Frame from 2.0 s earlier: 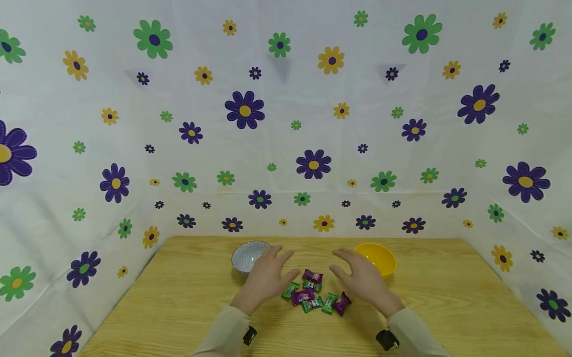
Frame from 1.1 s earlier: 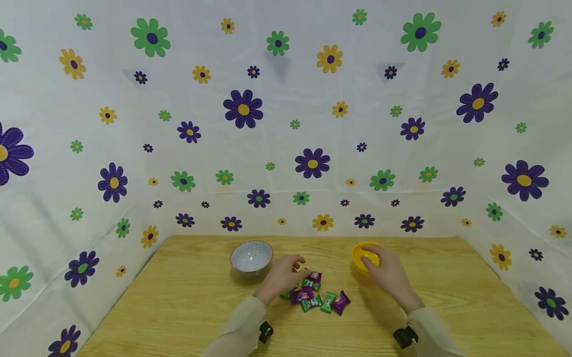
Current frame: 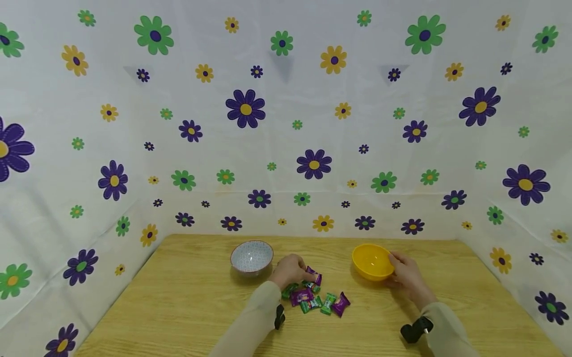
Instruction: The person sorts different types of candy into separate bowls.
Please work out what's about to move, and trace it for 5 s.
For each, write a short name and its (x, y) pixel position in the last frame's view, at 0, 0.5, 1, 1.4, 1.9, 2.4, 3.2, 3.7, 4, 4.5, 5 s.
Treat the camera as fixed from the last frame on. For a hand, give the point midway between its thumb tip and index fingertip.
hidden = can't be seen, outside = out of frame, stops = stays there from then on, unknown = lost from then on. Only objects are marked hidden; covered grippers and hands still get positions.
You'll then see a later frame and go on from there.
purple wrapped candy: (314, 276) (317, 276) (317, 276) (317, 277) (322, 271) (334, 260) (360, 258) (371, 269) stops
left hand: (300, 270) (305, 267) (306, 267) (305, 266) (309, 259) (319, 249) (341, 246) (343, 248) (338, 246) (333, 252) (331, 273)

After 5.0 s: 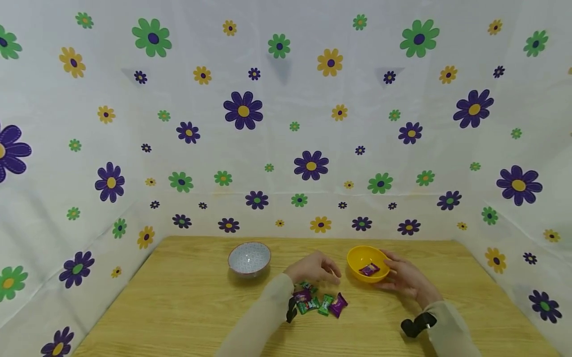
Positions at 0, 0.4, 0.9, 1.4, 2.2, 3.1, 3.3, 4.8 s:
purple wrapped candy: (338, 304) (338, 304) (337, 305) (337, 305) (339, 296) (349, 260) (353, 259) (360, 268)
left hand: (328, 273) (329, 290) (329, 294) (328, 292) (330, 280) (333, 247) (336, 245) (326, 249)

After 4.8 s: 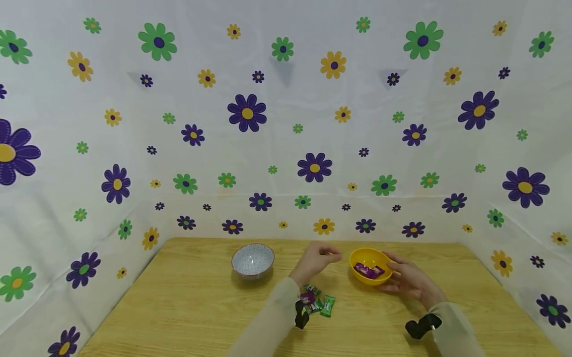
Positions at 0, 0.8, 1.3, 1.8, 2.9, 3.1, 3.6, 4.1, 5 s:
purple wrapped candy: (307, 297) (307, 297) (307, 297) (303, 301) (301, 302) (300, 302) (298, 302) (298, 300) (323, 270)
left hand: (329, 251) (308, 274) (299, 286) (293, 290) (297, 291) (295, 292) (295, 291) (294, 286) (314, 257)

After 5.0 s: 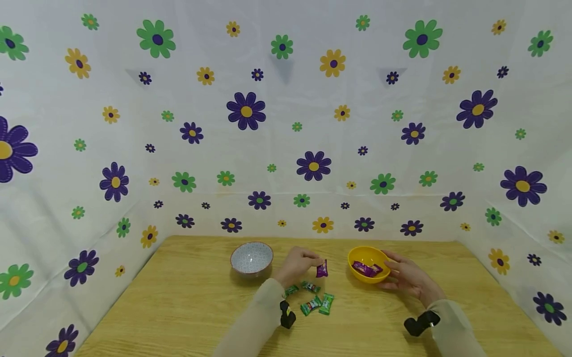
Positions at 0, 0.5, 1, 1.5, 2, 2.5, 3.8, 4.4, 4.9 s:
purple wrapped candy: (322, 269) (338, 263) (359, 263) stops
left hand: (313, 255) (325, 249) (342, 245) (347, 249) (339, 249) (326, 250) (270, 255) (255, 250) (238, 242)

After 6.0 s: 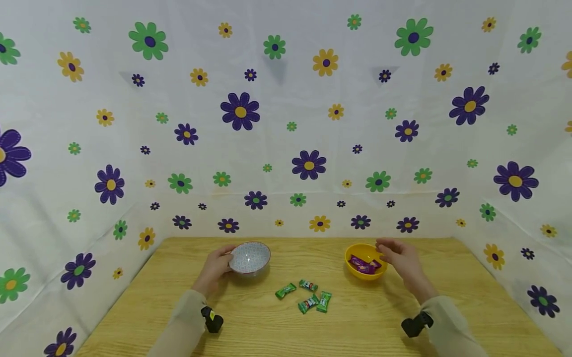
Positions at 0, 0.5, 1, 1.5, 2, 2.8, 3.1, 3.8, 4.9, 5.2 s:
green wrapped candy: (324, 301) (324, 301) (324, 301) (324, 304) (321, 304) (322, 302) (320, 298) (306, 286) (271, 259) (265, 257)
right hand: (364, 238) (335, 258) (315, 280) (313, 290) (313, 293) (317, 296) (315, 291) (303, 278) (270, 254) (265, 252)

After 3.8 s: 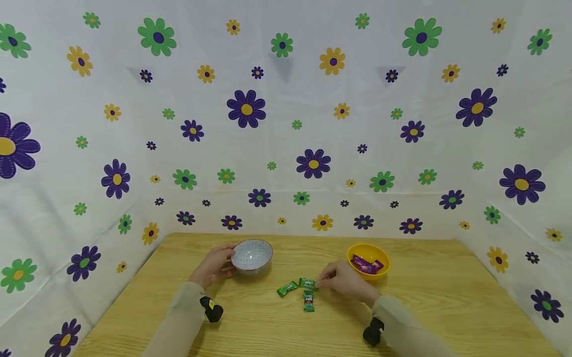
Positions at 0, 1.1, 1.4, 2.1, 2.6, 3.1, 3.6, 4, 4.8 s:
green wrapped candy: (308, 285) (273, 257) (268, 255) (255, 264) stops
right hand: (306, 277) (272, 251) (267, 249) (267, 249) (280, 257) (293, 270) (295, 275) (295, 275) (295, 266)

